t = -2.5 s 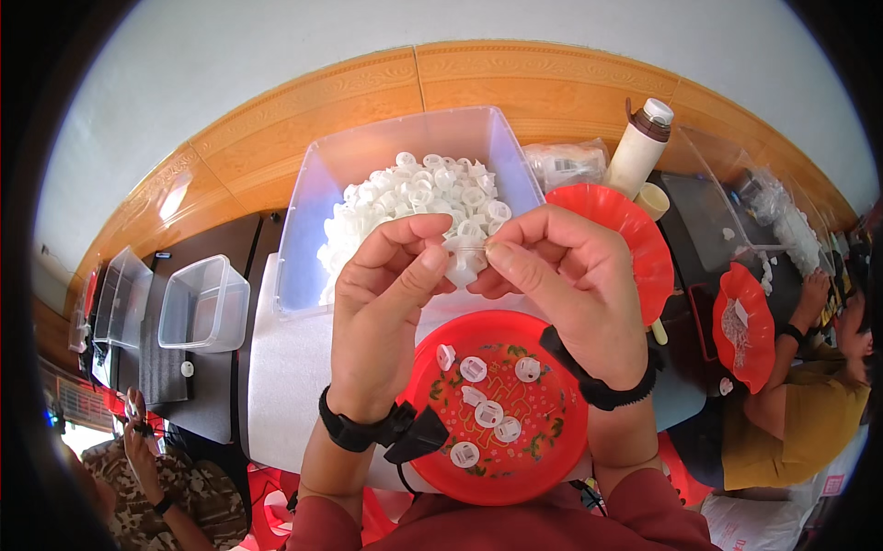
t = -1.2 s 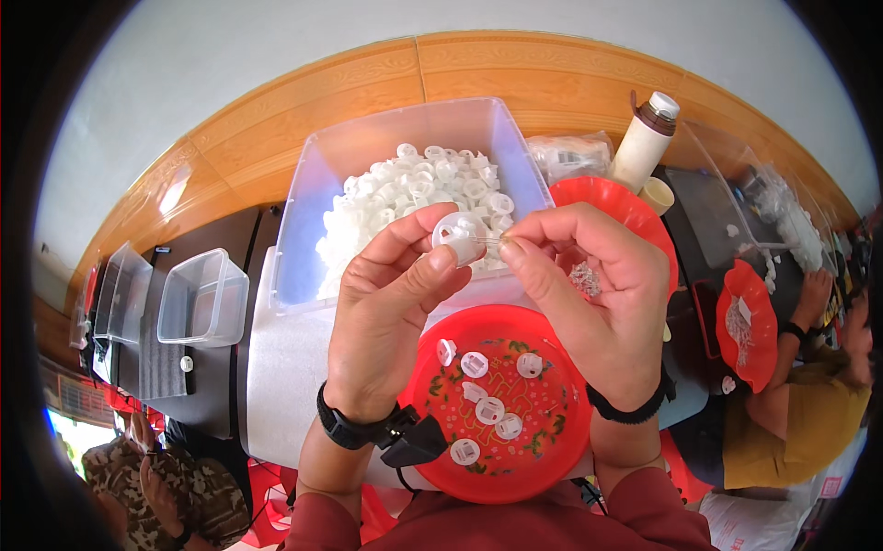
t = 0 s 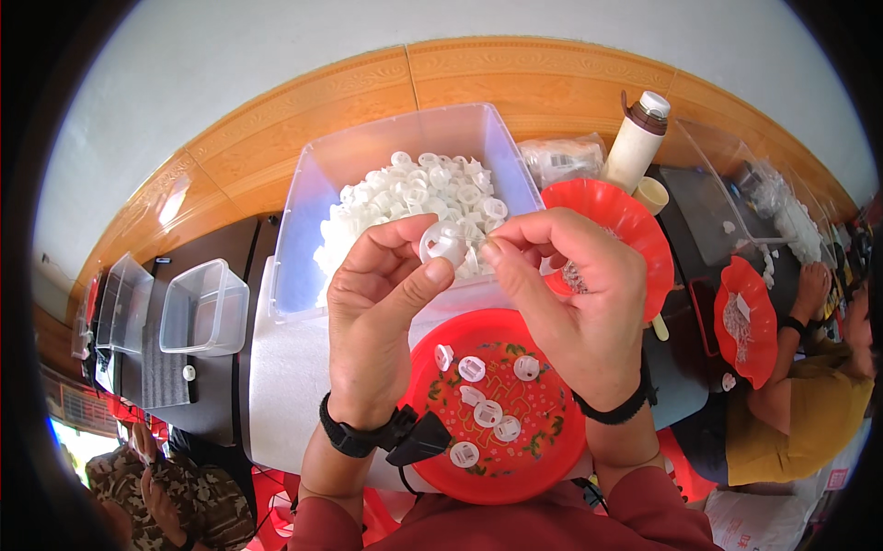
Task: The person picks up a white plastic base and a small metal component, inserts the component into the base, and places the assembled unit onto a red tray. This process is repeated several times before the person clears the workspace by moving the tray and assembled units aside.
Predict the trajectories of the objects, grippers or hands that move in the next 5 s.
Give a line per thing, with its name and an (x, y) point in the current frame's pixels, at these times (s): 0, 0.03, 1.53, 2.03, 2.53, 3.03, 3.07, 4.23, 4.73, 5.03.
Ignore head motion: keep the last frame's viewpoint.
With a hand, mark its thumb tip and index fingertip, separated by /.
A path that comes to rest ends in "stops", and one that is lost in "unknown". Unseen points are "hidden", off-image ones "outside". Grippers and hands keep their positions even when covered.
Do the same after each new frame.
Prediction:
white plastic base: (443, 245) (441, 245) (440, 246) (435, 240) (439, 251) (492, 254) (488, 252) (444, 250) stops
left hand: (445, 266)/(427, 216) (443, 266)/(426, 216) (445, 268)/(425, 220) (441, 265)/(421, 218) (442, 274)/(426, 233) (498, 272)/(487, 225) (486, 273)/(475, 225) (437, 272)/(422, 253) (432, 266)/(417, 243) (435, 272)/(422, 248)
right hand: (500, 256)/(509, 246) (501, 255)/(510, 245) (493, 262)/(508, 255) (495, 263)/(510, 251) (494, 265)/(500, 259) (533, 263)/(536, 253) (523, 262)/(528, 251) (486, 270)/(493, 256) (479, 273)/(488, 255) (479, 270)/(489, 258)

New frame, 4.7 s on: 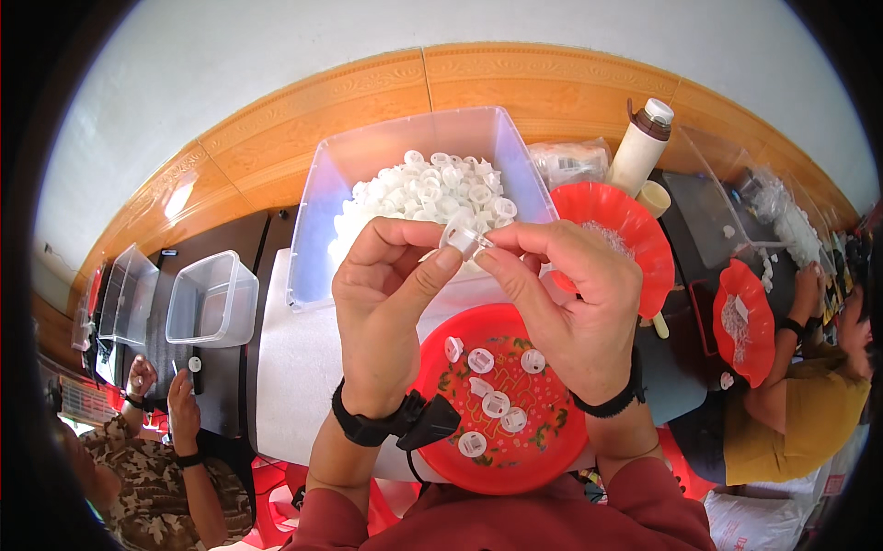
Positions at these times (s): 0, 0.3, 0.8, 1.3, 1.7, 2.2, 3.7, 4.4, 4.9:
white plastic base: (461, 237) (465, 236) (470, 237) (442, 230) (446, 230) (454, 237) (285, 214) (359, 498) outside
small metal component: (481, 242) (484, 240) (487, 244) (488, 247) (483, 252) (486, 250) (496, 264) (554, 471) outside
left hand: (453, 256)/(438, 234) (456, 261)/(444, 238) (458, 265)/(445, 249) (434, 253)/(416, 234) (432, 247)/(422, 230) (434, 247)/(431, 233) (248, 252)/(263, 196) (317, 512)/(318, 476) outside
right hand: (497, 262)/(506, 246) (497, 260)/(508, 248) (502, 255)/(507, 256) (503, 259)/(508, 259) (502, 266)/(511, 263) (505, 262)/(515, 264) (513, 276)/(521, 273) (573, 491)/(573, 477) outside

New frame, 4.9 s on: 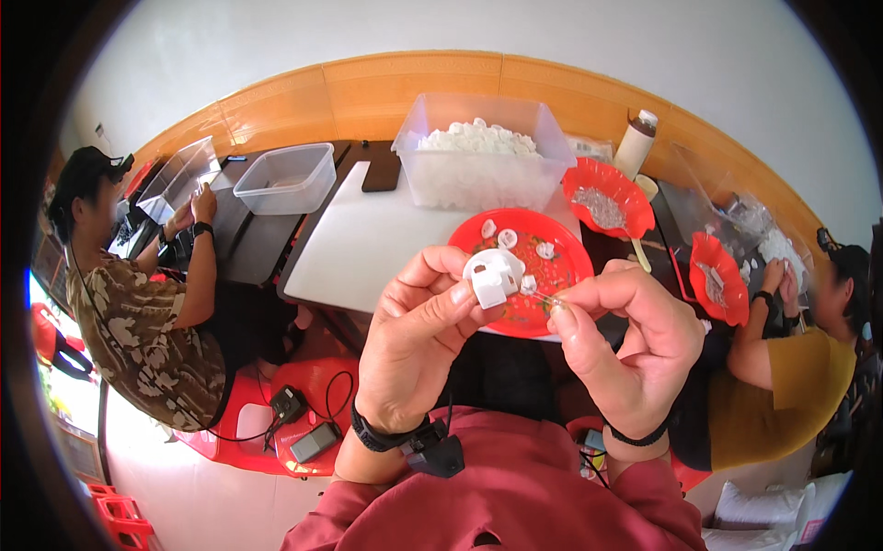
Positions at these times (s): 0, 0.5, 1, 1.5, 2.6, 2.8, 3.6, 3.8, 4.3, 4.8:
white plastic base: (493, 277) (490, 297) (483, 284) (484, 273) (478, 261) (478, 259) (495, 277) (508, 279) (534, 277) (517, 273)
small metal component: (542, 298) (522, 320) (506, 299) (511, 282) (499, 266) (496, 264) (524, 289) (536, 289) (560, 291) (544, 280)
left hand: (455, 288)/(465, 262) (459, 304)/(466, 283) (456, 290)/(462, 273) (462, 281)/(462, 267) (455, 265)/(458, 252) (455, 265)/(458, 252) (481, 282)/(475, 269) (490, 289)/(484, 278) (522, 281)/(515, 271) (500, 275)/(498, 264)
right hand: (558, 313)/(570, 306) (537, 338)/(556, 335) (521, 318)/(538, 311) (523, 298)/(543, 299) (515, 282)/(529, 279) (513, 281)/(527, 278) (540, 305)/(556, 302) (549, 306)/(565, 303) (574, 313)/(584, 306) (553, 298)/(569, 299)

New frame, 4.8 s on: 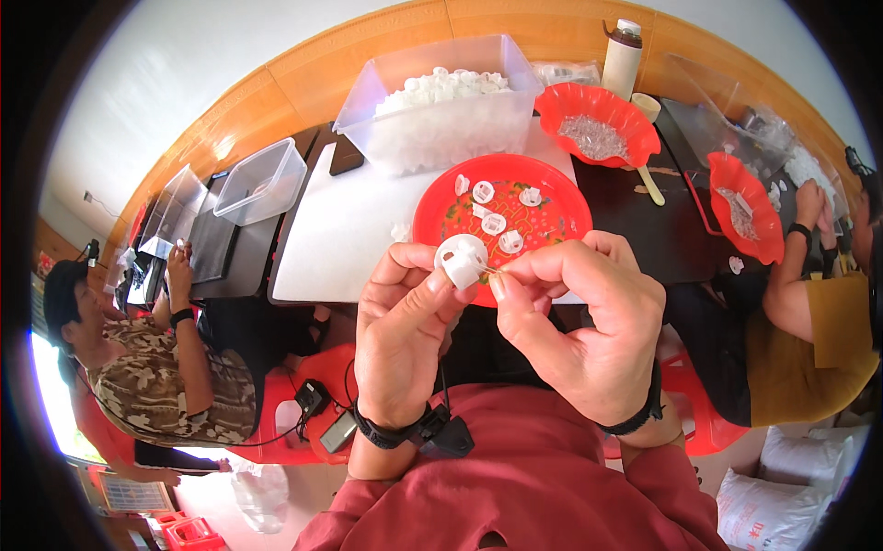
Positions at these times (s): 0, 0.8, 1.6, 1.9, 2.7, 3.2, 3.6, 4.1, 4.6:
white plastic base: (461, 260) (447, 250) (445, 251) (454, 255) (467, 270) (469, 261) (473, 258) (456, 249) (457, 248)
small metal component: (486, 271) (467, 257) (462, 255) (466, 262) (479, 282) (485, 273) (488, 263) (490, 260) (481, 264)
left hand: (436, 269)/(436, 253) (425, 265)/(421, 247) (430, 276)/(420, 256) (441, 266)/(430, 256) (453, 279)/(443, 266) (456, 270)/(445, 259) (461, 275)/(448, 263) (442, 267)/(430, 253) (439, 257)/(433, 246)
right hand: (504, 292)/(524, 292) (480, 277)/(506, 279) (480, 275)/(493, 271) (479, 268)/(492, 263) (477, 293)/(467, 252) (490, 280)/(496, 229) (492, 276)/(499, 276) (507, 273)/(515, 270) (500, 276)/(505, 273)

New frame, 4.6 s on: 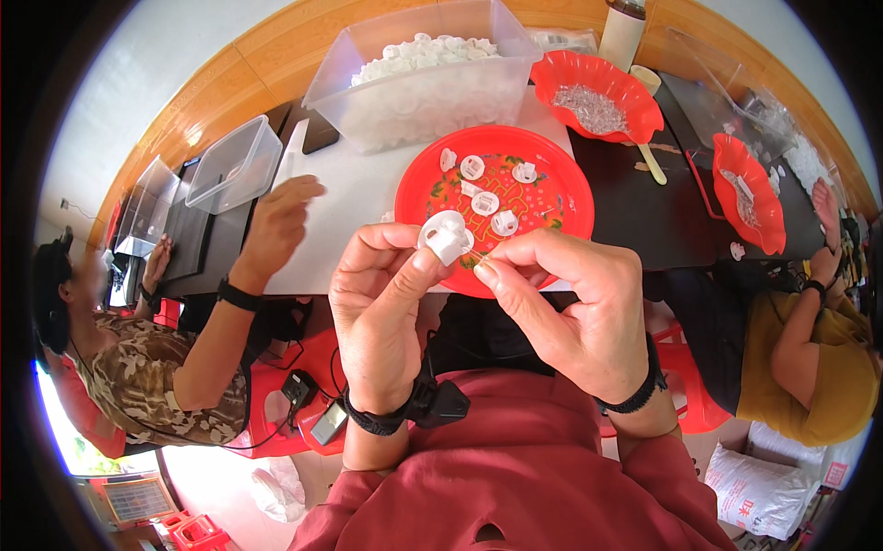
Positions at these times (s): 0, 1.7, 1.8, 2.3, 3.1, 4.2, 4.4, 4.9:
small metal component: (475, 256) (464, 251) (462, 251) (466, 253) (460, 250) stops

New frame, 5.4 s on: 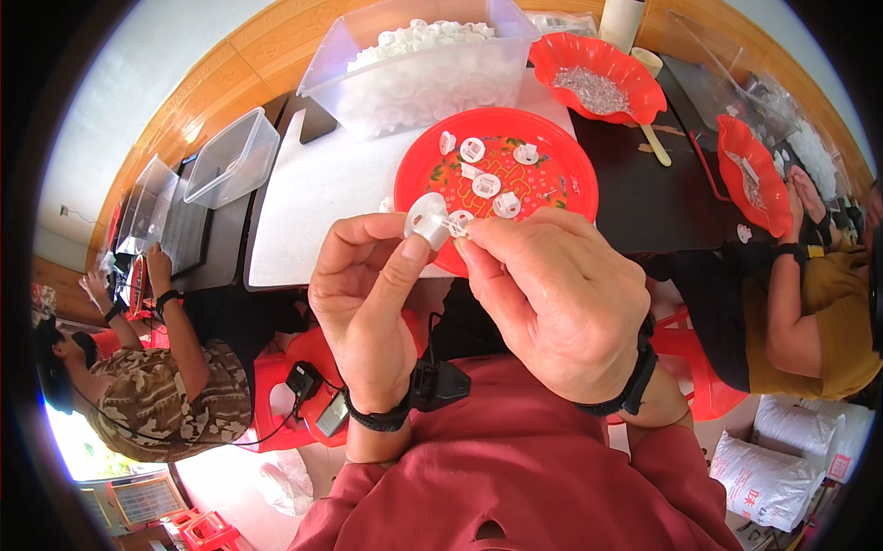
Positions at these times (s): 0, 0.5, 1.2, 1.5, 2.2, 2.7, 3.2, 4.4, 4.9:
white plastic base: (426, 222) (424, 223) (424, 226) (426, 228) (434, 235) (450, 247) (458, 251) (481, 249) (480, 249)
small metal component: (454, 227) (450, 227) (454, 236) (456, 235) (460, 248) (472, 262) (479, 270) (500, 265) (498, 264)
left hand: (415, 241)/(400, 220) (408, 241)/(394, 222) (415, 251)/(393, 238) (420, 254)/(399, 238) (420, 249)/(400, 237) (431, 257)/(417, 247) (436, 264)/(425, 252) (462, 262)/(454, 243) (450, 252)/(448, 245)
right hand: (483, 252)/(483, 233) (476, 247)/(481, 233) (479, 255)/(493, 240) (482, 250)/(496, 236) (474, 271)/(485, 242) (479, 283)/(498, 258) (496, 269)/(498, 221) (499, 286)/(497, 222) (498, 283)/(492, 222)

